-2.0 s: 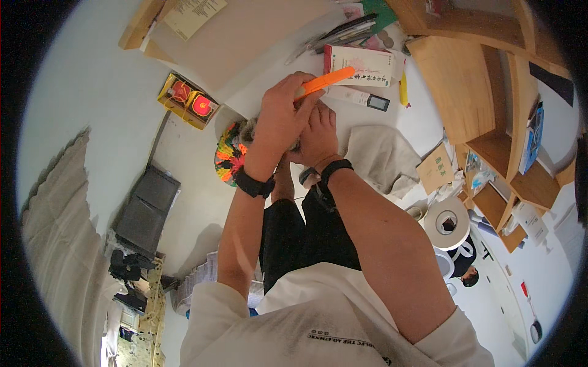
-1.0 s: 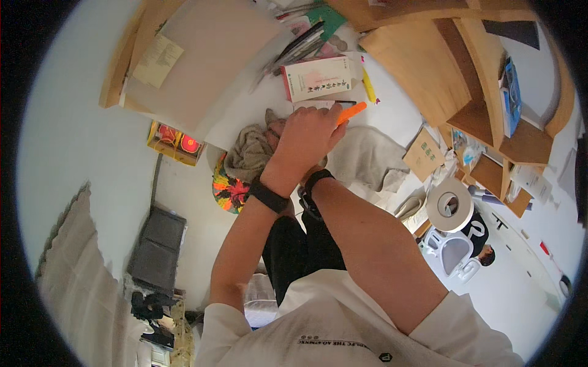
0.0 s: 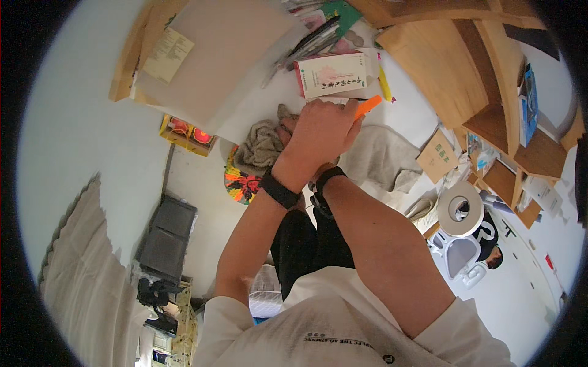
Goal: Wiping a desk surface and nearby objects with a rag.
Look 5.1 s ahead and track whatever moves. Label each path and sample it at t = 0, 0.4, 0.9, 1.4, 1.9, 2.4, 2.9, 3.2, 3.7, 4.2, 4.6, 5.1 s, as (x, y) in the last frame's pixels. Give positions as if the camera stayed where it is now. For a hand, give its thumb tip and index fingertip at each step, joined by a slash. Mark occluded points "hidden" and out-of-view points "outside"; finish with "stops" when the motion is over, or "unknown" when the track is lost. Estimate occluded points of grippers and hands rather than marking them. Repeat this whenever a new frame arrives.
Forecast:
orange sheathed knife: (364, 107) (365, 110) (367, 109) (368, 113) (370, 104) (362, 93) (358, 103) (354, 98) (357, 100) (362, 87) (364, 103) (352, 104)
left hand: (358, 122)/(349, 107) (358, 124)/(350, 115) (361, 122)/(352, 113) (361, 125)/(351, 121) (364, 118)/(355, 116) (354, 101)/(357, 117) (349, 97)/(353, 117) (344, 92)/(355, 111) (347, 95)/(373, 110) (352, 99)/(352, 103) (350, 117)/(350, 104) (336, 125)/(353, 98)

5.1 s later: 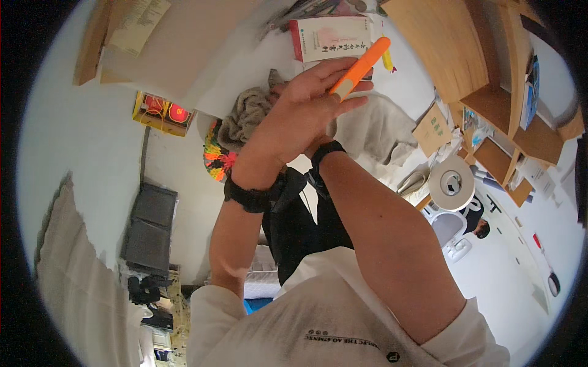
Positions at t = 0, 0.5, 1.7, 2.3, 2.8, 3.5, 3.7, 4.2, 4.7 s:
orange sheathed knife: (359, 70) (364, 80) (277, 56) stops
crumpled grey-brown rag: (248, 116) (251, 118) (268, 110) (260, 102) (299, 137) (314, 235) (306, 268) (231, 311) (222, 309)
left hand: (343, 92)/(361, 63) (355, 92)/(339, 64) (272, 110)/(265, 86) (253, 98)/(251, 88) (296, 134)/(288, 121) (288, 238)/(287, 223) (284, 282)/(277, 264) (221, 326)/(212, 327) (222, 313)/(216, 311)
right hand: (258, 134)/(262, 101) (258, 136)/(260, 102) (272, 139)/(273, 95) (260, 120)/(261, 85) (300, 148)/(300, 120) (305, 253)/(276, 238) (298, 283)/(269, 271) (222, 310)/(206, 301) (227, 308)/(210, 307)

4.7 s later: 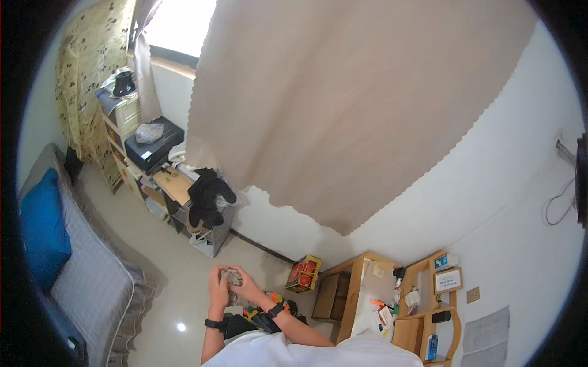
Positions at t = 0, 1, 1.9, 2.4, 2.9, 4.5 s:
crumpled grey-brown rag: (231, 280) (372, 243) (443, 135) (443, 109) (437, 110) (363, 307)
left hand: (226, 277)/(226, 271) (357, 125)/(355, 102) (437, 132)/(447, 118) (448, 105)/(454, 87) (446, 89)/(456, 76) (364, 297)/(363, 304)
right hand: (226, 285)/(228, 267) (373, 246)/(381, 236) (430, 136)/(448, 128) (439, 109)/(452, 97) (434, 107)/(452, 97) (362, 309)/(376, 300)

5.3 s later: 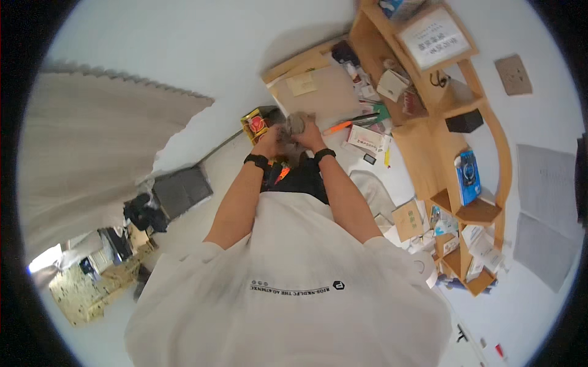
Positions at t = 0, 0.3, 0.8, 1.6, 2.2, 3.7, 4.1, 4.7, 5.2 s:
crumpled grey-brown rag: (291, 131) (298, 147) (257, 150) (316, 150) (353, 192) (330, 174) (321, 172) (344, 220) (357, 210)
left hand: (282, 123)/(287, 127) (288, 144)/(295, 131) (261, 135)/(264, 142) (279, 141)/(288, 141) (332, 169)/(333, 166) (296, 149)/(301, 153) (297, 161)/(300, 164) (337, 206)/(337, 201) (353, 202)/(352, 193)
right hand: (291, 136)/(299, 114) (290, 145)/(296, 134) (258, 148)/(264, 145) (316, 160)/(332, 148) (351, 204)/(366, 196) (324, 180)/(339, 167) (321, 181)/(338, 169) (346, 230)/(365, 221) (347, 215)/(369, 206)

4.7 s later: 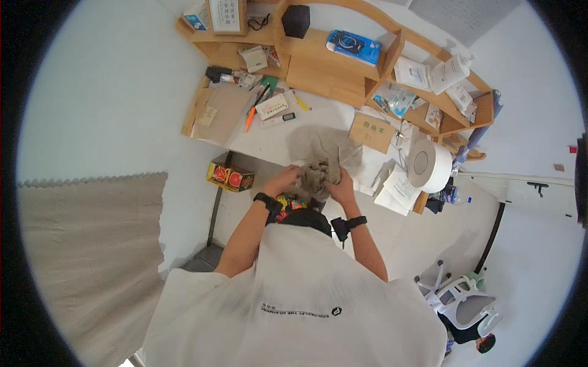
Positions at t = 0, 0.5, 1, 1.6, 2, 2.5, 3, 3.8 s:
crumpled grey-brown rag: (317, 177) (315, 158) (274, 160) (310, 75) (411, 35) (397, 31) (409, 33) (404, 27)
left hand: (299, 169)/(302, 169) (304, 153)/(305, 152) (269, 148)/(262, 152) (307, 69)/(296, 64) (411, 48)/(406, 30) (417, 60)/(416, 43) (425, 59)/(421, 44) (417, 47)/(411, 36)
right hand: (324, 183)/(335, 164) (308, 167)/(323, 147) (253, 163)/(259, 153) (303, 93)/(318, 66) (394, 49)/(413, 41) (386, 48)/(400, 41) (397, 47)/(416, 41) (393, 44)/(408, 35)

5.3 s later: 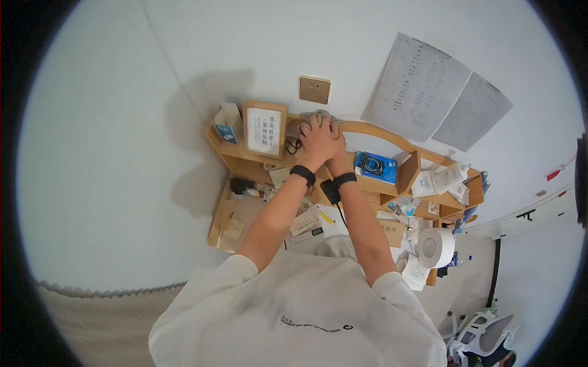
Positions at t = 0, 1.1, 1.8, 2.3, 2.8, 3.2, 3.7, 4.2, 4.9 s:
crumpled grey-brown rag: (319, 120) (321, 131) (383, 193) (340, 176) (371, 190) (374, 191) (330, 175) (381, 190) (381, 193)
left hand: (339, 136)/(328, 120) (335, 152)/(320, 138) (380, 200)/(381, 188) (329, 180)/(327, 174) (371, 203)/(370, 188) (369, 202)/(369, 190) (330, 189)/(323, 175) (380, 208)/(379, 191) (368, 201)/(368, 191)
right hand: (318, 137)/(324, 122) (307, 154)/(314, 136) (374, 200)/(386, 186) (321, 190)/(328, 172) (358, 202)/(365, 187) (358, 200)/(367, 184) (319, 197)/(322, 176) (370, 208)/(375, 190) (365, 211)/(377, 187)

